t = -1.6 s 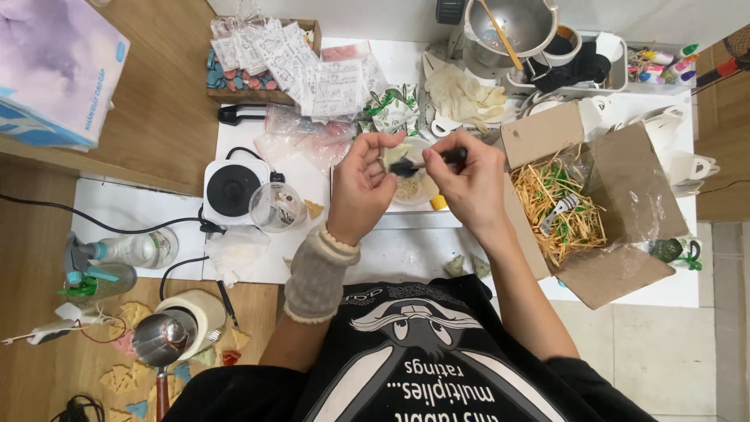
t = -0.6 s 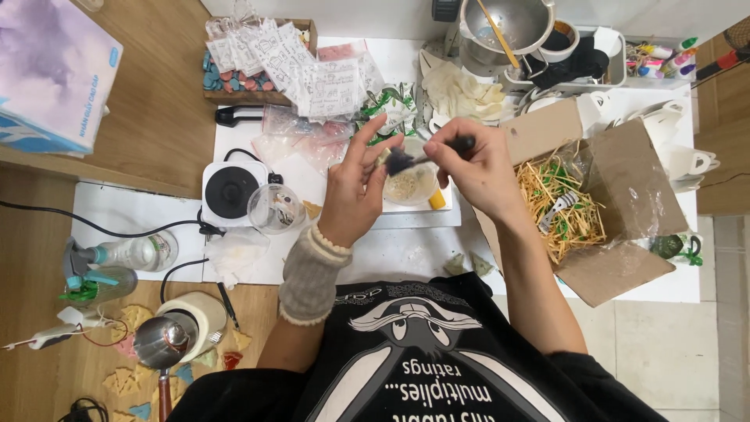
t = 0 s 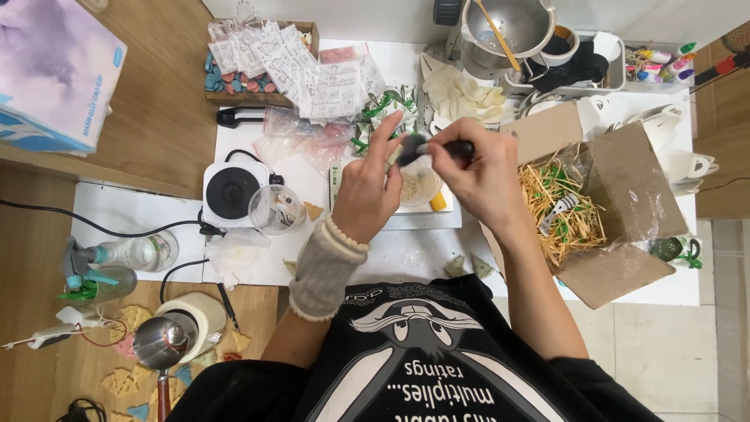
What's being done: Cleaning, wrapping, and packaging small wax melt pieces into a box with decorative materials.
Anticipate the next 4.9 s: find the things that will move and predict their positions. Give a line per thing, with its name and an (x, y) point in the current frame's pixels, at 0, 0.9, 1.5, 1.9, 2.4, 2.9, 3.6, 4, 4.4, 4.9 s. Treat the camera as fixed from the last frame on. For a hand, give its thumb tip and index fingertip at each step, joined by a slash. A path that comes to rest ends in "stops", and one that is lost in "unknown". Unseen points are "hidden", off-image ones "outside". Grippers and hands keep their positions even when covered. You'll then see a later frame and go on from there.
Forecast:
black makeup brush: (431, 149) (431, 140) (421, 155) (505, 107) (445, 196) stops
pale green tree-shaped wax melt: (395, 152) (403, 150) (398, 148) (395, 146) (393, 162) (425, 140) (483, 118) (443, 145) (460, 158) (480, 174)
small printed wrapper bag: (332, 89) (332, 89) (332, 89) (332, 89) (332, 89) (332, 89) (345, 78) (392, 103) (427, 140) (432, 186)
left hand: (394, 167)/(393, 110) (386, 148)/(412, 144) (374, 143)/(395, 132) (388, 166)/(374, 120) (396, 185)/(371, 124) (419, 167)/(395, 106) (331, 76)/(329, 75) (359, 133)/(358, 139) (428, 166)/(431, 131) (391, 151)/(392, 141)
right hand: (434, 147)/(438, 142) (433, 153)/(432, 134) (425, 159)/(427, 155) (514, 134)/(512, 104) (452, 181)/(454, 170) (472, 115)/(420, 117) (514, 103)/(482, 95) (420, 158)/(417, 134) (442, 167)/(431, 159) (466, 194)/(438, 163)

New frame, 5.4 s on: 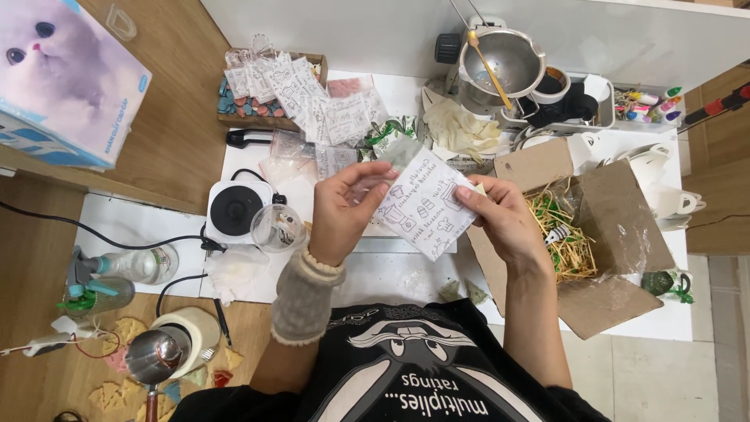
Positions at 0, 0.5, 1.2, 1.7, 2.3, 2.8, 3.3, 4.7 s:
pale green tree-shaped wax melt: (479, 190) (516, 185) (472, 164) (433, 182) (410, 178) hidden hidden hidden
small printed wrapper bag: (427, 203) (418, 218) (448, 218) (439, 223) (418, 199) (433, 226) (421, 215) (442, 194)
left hand: (385, 188)/(390, 173) (371, 178)/(386, 159) (422, 177)/(437, 155) (411, 184)/(425, 148) (392, 197)/(425, 142) (387, 187)/(426, 151) (406, 184)/(409, 163) (412, 165)/(425, 148)
right hand: (462, 190)/(451, 194) (524, 198)/(525, 194) (463, 169)/(468, 151) (428, 195)/(430, 172) (435, 188)/(431, 174) (445, 193)/(466, 131) (453, 193)/(450, 156) (465, 177)/(451, 169)

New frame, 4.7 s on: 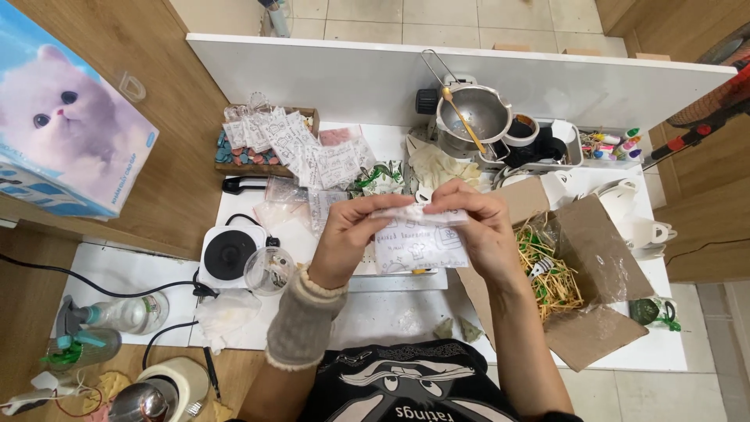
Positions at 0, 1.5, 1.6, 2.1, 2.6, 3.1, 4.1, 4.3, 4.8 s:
small printed wrapper bag: (420, 239) (422, 231) (419, 229) (405, 235) (442, 280) (638, 305) (672, 305) (654, 341) (492, 300)
green and white leaf-print folding gift box: hidden hidden hidden hidden hidden hidden (597, 227) (518, 244) (494, 302)
left hand: (392, 212)/(403, 195) (405, 217)/(411, 206) (413, 235)/(420, 205) (403, 241)/(401, 218) (421, 285)/(418, 272) (513, 307)/(514, 293) (613, 282)/(558, 243) (518, 268)/(502, 248) (455, 287)/(472, 279)
right hand: (443, 219)/(429, 212) (434, 225)/(425, 217) (432, 225)/(423, 221) (425, 255)/(402, 238) (453, 283)/(440, 284) (657, 306)/(642, 293) (681, 305)/(660, 297) (659, 345)/(646, 333) (509, 301)/(509, 273)

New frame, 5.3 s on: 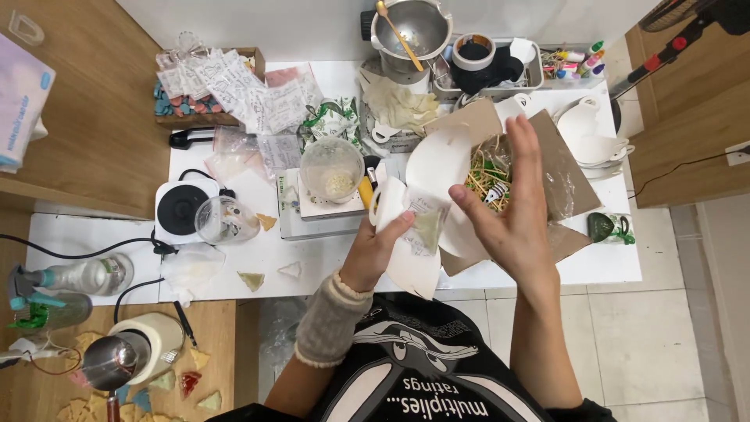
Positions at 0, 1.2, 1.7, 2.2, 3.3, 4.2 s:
green and white leaf-print folding gift box: (424, 217) (457, 181) (455, 182) (447, 182) (464, 160) (388, 200)
clear plastic cup with wax shavings: (332, 171) (332, 171) (332, 171) (332, 171) (342, 176) (317, 261)
left hand: (404, 215)/(411, 204) (442, 204)/(378, 146) (393, 178)/(410, 138) (440, 186)/(428, 143) (378, 204)/(307, 148) (340, 280)/(301, 241)
right hand: (454, 186)/(512, 118) (490, 170)/(491, 160) (483, 179)/(488, 165) (466, 185)/(459, 161) (487, 151)/(493, 150) (410, 189)/(417, 186)

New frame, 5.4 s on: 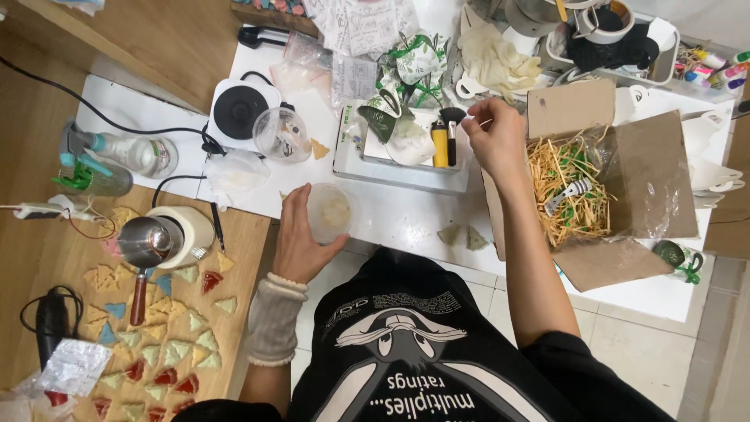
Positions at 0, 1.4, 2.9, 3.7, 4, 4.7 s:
black makeup brush: (452, 134) (458, 207) (366, 170) (375, 177) (412, 179) (400, 186)
clear plastic cup with wax shavings: (327, 213) (374, 258) (372, 226) (382, 218) (394, 216) (390, 213)
left hand: (345, 240)/(308, 188) (373, 284)/(362, 232) (389, 228)/(362, 191) (396, 224)/(373, 188) (403, 216)/(381, 187) (405, 208)/(394, 185)
right hand: (465, 120)/(473, 113) (454, 213)/(459, 207) (371, 186)/(367, 172) (388, 193)/(382, 181) (421, 189)/(419, 180) (405, 195)/(404, 186)

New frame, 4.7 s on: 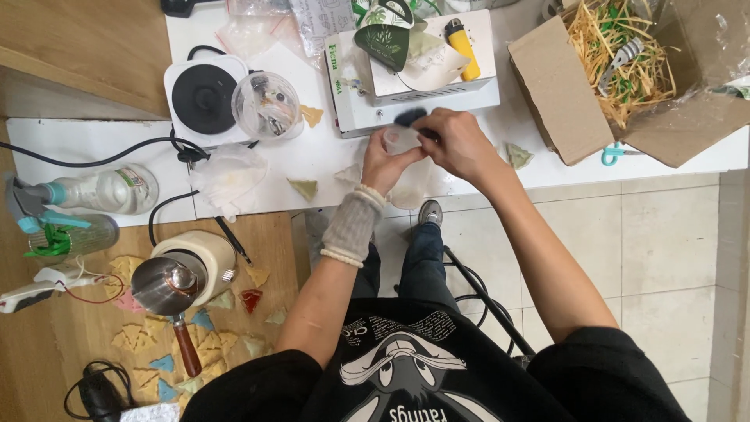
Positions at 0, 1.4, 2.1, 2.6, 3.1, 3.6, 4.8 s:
black makeup brush: (420, 123) (363, 155) (440, 139) (427, 136) (404, 156) (434, 147) (400, 178)
clear plastic cup with wax shavings: (407, 164) (389, 231) (388, 233) (385, 232) (384, 226) stops
left hand: (425, 151)/(398, 130) (399, 243)/(372, 211) (402, 240)/(369, 209) (399, 235)/(367, 208) (398, 232)/(367, 205) (398, 230)/(366, 201) (395, 227)/(362, 202)
right hand: (427, 133)/(422, 122) (375, 168)/(364, 155) (445, 147)/(447, 146) (430, 142)/(431, 142) (407, 168)/(405, 164) (438, 150)/(437, 146) (402, 189)/(398, 181)

